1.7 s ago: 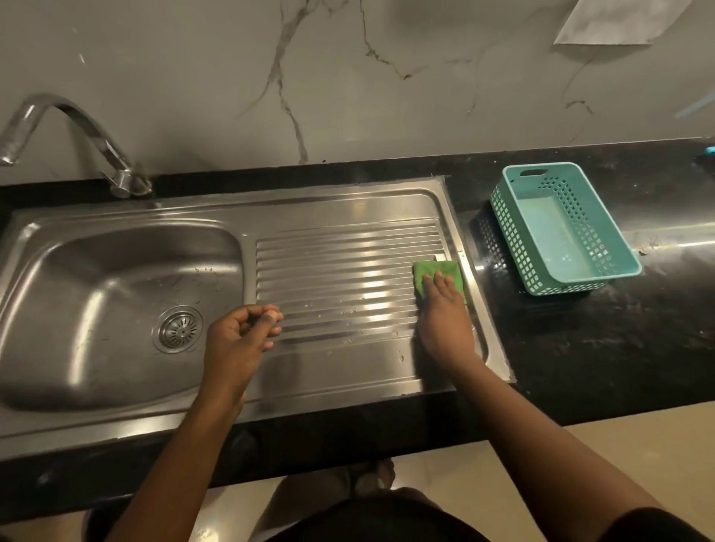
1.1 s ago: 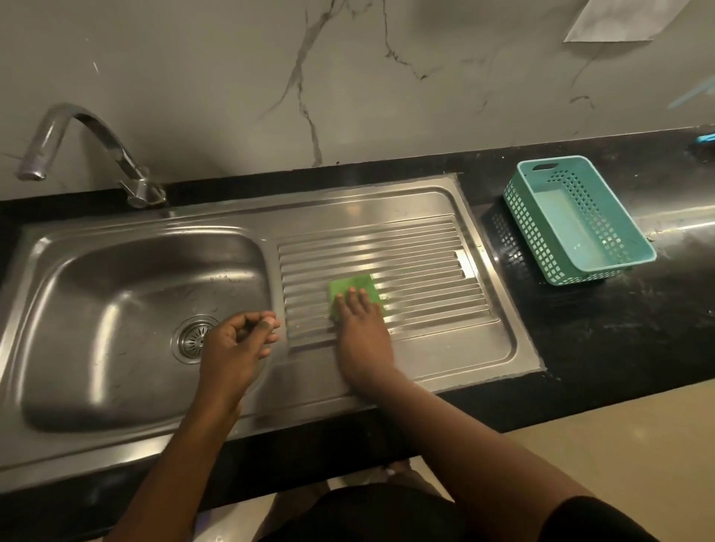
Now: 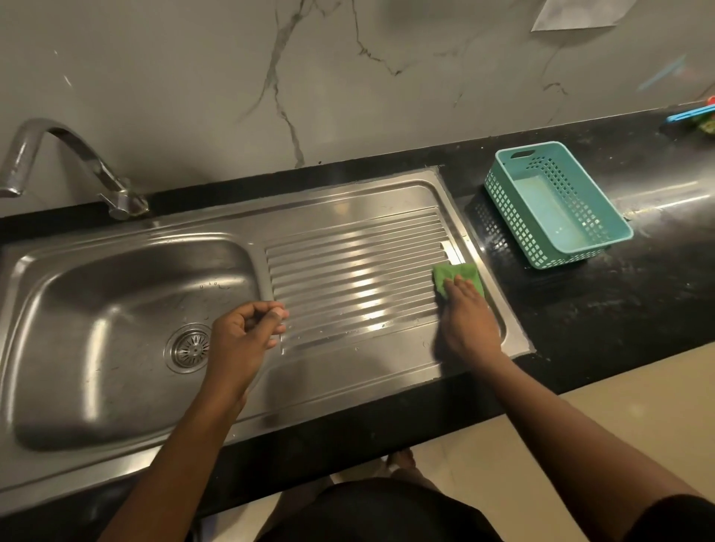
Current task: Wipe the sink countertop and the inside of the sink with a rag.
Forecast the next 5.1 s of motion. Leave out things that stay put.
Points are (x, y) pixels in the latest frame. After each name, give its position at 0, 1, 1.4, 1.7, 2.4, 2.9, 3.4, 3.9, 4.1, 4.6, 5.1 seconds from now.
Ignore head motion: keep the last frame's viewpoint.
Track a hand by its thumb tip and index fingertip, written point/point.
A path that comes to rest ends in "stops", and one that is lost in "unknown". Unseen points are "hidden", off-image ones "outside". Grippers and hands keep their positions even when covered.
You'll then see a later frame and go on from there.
green cleaning rag: (457, 279) (352, 325) (462, 297) (452, 314) (324, 352) (482, 328) (280, 390) (447, 322) (452, 303) (286, 332) (442, 285)
left hand: (276, 310)/(281, 306) (273, 316)/(279, 313) (273, 323)/(280, 319) (262, 324)/(268, 321) (261, 323)/(268, 321) (283, 325)/(289, 322) (275, 321)/(281, 318) (270, 326)/(277, 322) (257, 331)/(262, 327) (234, 332)/(239, 328) (247, 321)/(251, 317)
right hand: (450, 303)/(450, 280) (361, 355)/(344, 327) (464, 321)/(456, 299) (435, 337)/(442, 309) (335, 388)/(318, 356) (485, 359)/(477, 329) (271, 442)/(272, 400) (444, 359)/(440, 325) (442, 332)/(445, 299) (283, 367)/(276, 335) (443, 307)/(439, 287)

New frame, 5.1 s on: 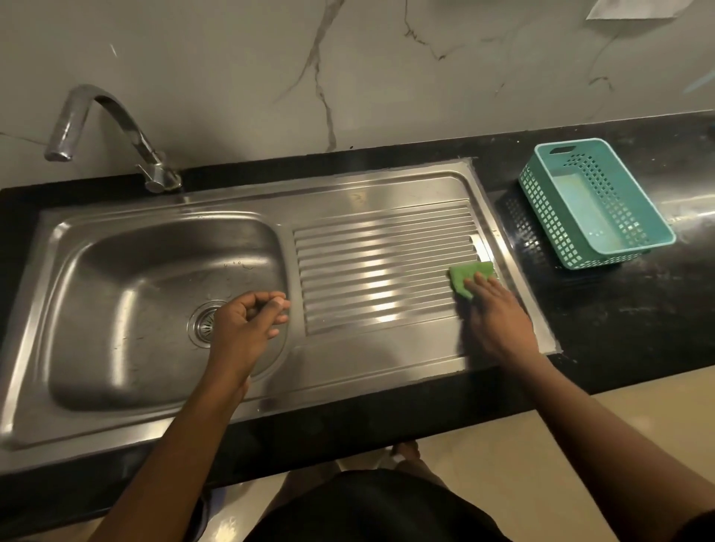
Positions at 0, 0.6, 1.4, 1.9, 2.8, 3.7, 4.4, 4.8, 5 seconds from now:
green cleaning rag: (471, 278) (277, 330) (336, 318) (294, 310) (405, 181) (285, 270) (261, 389) (163, 415) (108, 424)
left hand: (279, 299)/(282, 296) (254, 293)/(258, 289) (248, 294)/(253, 291) (238, 290)/(243, 287) (237, 299)/(244, 294) (168, 335)/(175, 330) (128, 394)/(136, 385) (60, 402)/(64, 393) outside
right hand: (471, 301)/(468, 280) (282, 359)/(272, 331) (321, 347)/(324, 313) (311, 305)/(298, 295) (388, 190)/(398, 176) (292, 295)/(269, 274) (267, 418)/(234, 393) (154, 454)/(143, 422) (125, 453)/(79, 431)

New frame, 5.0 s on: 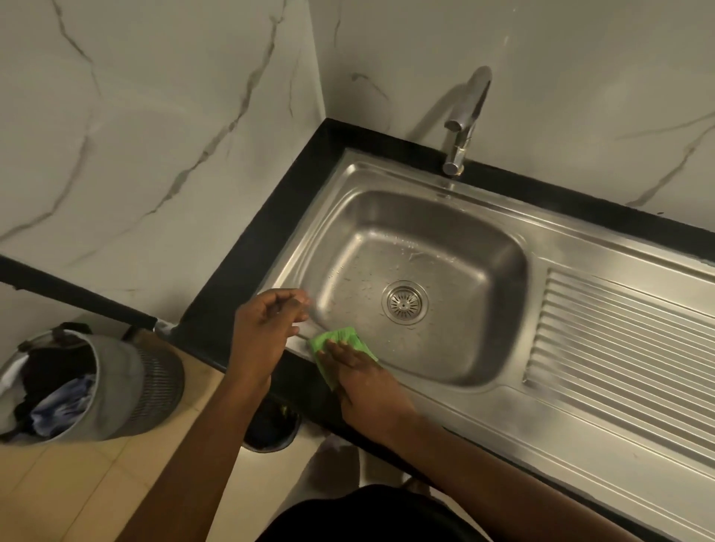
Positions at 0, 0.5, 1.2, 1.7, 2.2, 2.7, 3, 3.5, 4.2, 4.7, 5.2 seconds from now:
green cleaning rag: (341, 351) (277, 304) (297, 239) (335, 187) (377, 158) (518, 204) (560, 238) (402, 182) (446, 197) (529, 214) (546, 221)
left hand: (299, 300)/(305, 294) (258, 249)/(263, 246) (269, 234)/(274, 232) (269, 226)/(277, 227) (285, 224)/(291, 221) (313, 219)/(319, 219) (324, 225)/(329, 223) (305, 218)/(312, 217) (306, 221)/(313, 219) (331, 229)/(338, 226) (339, 232)/(346, 229)
right hand: (343, 384)/(321, 342) (273, 339)/(257, 301) (299, 278)/(284, 236) (334, 219)/(329, 179) (375, 185)/(373, 150) (516, 242)/(518, 199) (536, 257)/(560, 233) (381, 203)/(393, 178) (453, 227)/(440, 196) (549, 213)/(535, 199) (534, 234)/(557, 224)

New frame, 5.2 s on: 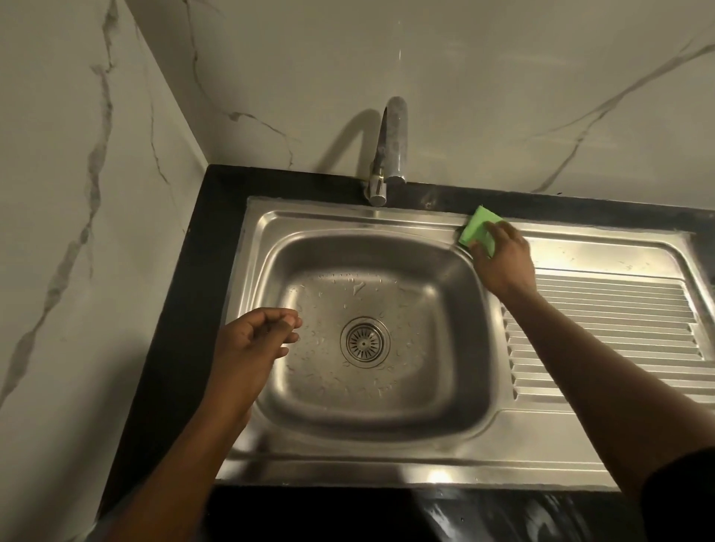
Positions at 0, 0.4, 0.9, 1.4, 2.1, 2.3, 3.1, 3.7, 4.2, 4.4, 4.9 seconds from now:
green cleaning rag: (480, 229) (456, 228) (309, 219) (272, 227) (250, 434) (308, 453) (349, 273) (268, 393) (352, 424) (398, 426) (460, 414)
left hand: (286, 321)/(294, 315) (274, 323)/(282, 318) (245, 322)/(253, 317) (221, 328)/(231, 322) (218, 325)/(228, 318) (230, 336)/(240, 329) (228, 347)/(238, 337) (215, 354)/(224, 344) (232, 341)/(243, 335) (251, 338)/(261, 332) (283, 339)/(294, 333)
right hand: (476, 246)/(490, 229) (444, 254)/(448, 240) (296, 244)/(297, 237) (274, 252)/(269, 222) (274, 445)/(251, 432) (330, 466)/(310, 454) (351, 293)/(344, 272) (270, 395)/(279, 400) (372, 415)/(368, 416) (414, 414)/(404, 414) (457, 406)/(454, 411)

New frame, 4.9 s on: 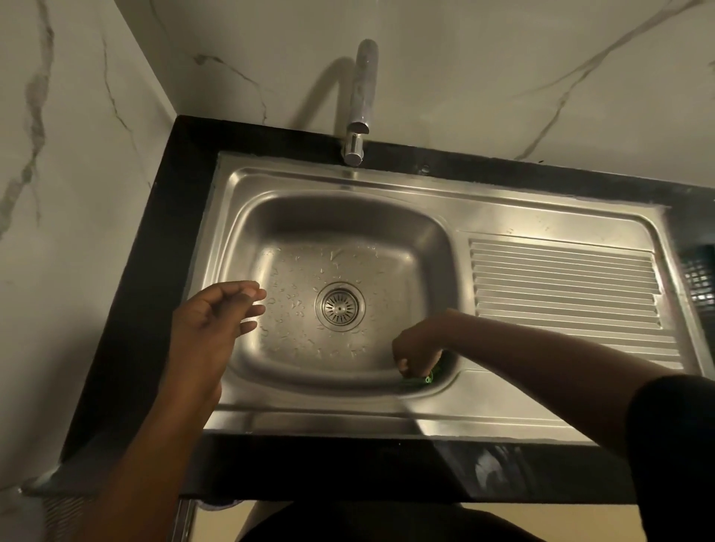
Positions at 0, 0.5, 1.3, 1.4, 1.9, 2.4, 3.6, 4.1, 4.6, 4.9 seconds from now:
green cleaning rag: (426, 374) (428, 268) (440, 307) (425, 310) (347, 324) (413, 206) (402, 243) (389, 237) (263, 252) (253, 314)
left hand: (246, 293)/(257, 287) (250, 310)/(260, 304) (262, 313)/(269, 305) (259, 311)/(268, 303) (240, 302)/(251, 296) (232, 291)/(242, 287) (236, 285)/(246, 279) (216, 292)/(227, 285) (209, 301)/(220, 296) (216, 303)/(225, 296)
right hand: (424, 366)/(421, 372) (433, 257)/(438, 258) (458, 345)/(465, 342) (442, 364)/(449, 361) (365, 318)/(354, 316) (416, 201)/(420, 214) (429, 247)/(429, 235) (371, 238)/(392, 236) (256, 264)/(269, 241) (259, 312)/(259, 302)

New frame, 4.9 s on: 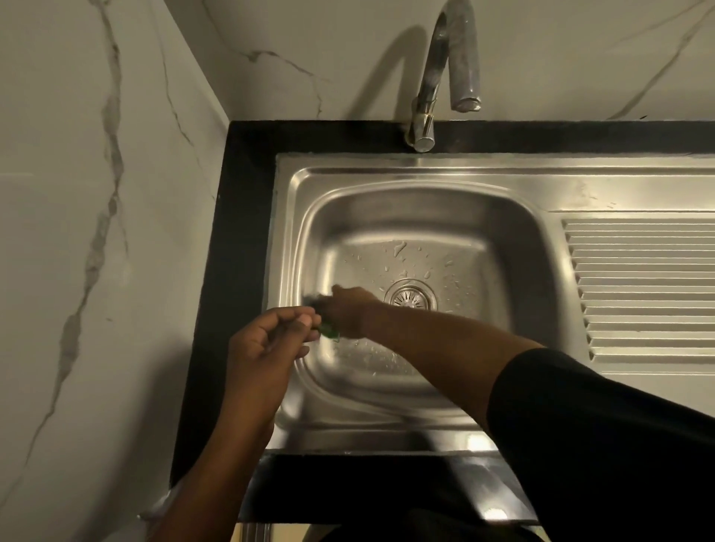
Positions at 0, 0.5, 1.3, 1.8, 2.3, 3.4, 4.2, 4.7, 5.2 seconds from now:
green cleaning rag: (324, 321) (403, 386) (349, 262) (410, 379) (444, 321) (470, 331) (454, 312) (443, 301) (439, 264)
left hand: (302, 320)/(312, 312) (308, 323)/(319, 313) (303, 337)/(314, 330) (325, 324)/(335, 317) (322, 336)/(331, 327) (336, 339)/(346, 333) (345, 335)/(356, 330) (336, 345)/(346, 339) (342, 341)/(350, 336)
right hand: (331, 319)/(327, 307) (412, 378)/(397, 374) (362, 276)/(353, 267) (438, 366)/(431, 367) (446, 309)/(439, 299) (477, 340)/(480, 324) unknown

